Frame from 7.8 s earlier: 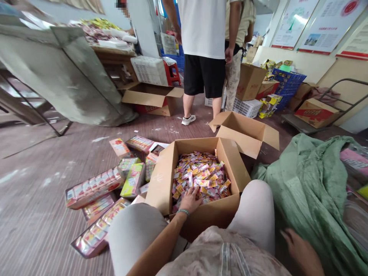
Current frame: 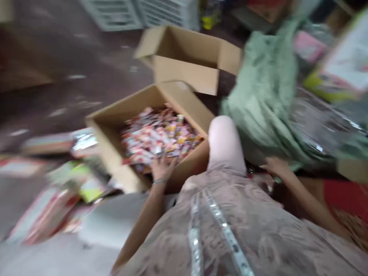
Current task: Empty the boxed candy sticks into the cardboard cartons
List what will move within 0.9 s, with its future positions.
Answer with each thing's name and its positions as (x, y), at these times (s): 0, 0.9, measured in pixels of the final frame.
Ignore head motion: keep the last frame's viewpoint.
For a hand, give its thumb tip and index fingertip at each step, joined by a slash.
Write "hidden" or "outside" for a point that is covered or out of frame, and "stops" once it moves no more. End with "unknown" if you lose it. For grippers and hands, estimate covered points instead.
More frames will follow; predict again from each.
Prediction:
left hand: (175, 160)/(169, 155) (122, 188)/(108, 181)

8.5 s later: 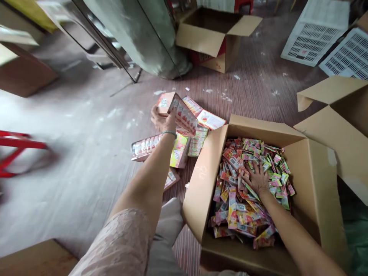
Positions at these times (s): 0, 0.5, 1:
red and pink fruit-print candy box: hidden (210, 216) outside
right hand: (243, 175)/(246, 165) (259, 196)/(255, 179) outside/(260, 247)

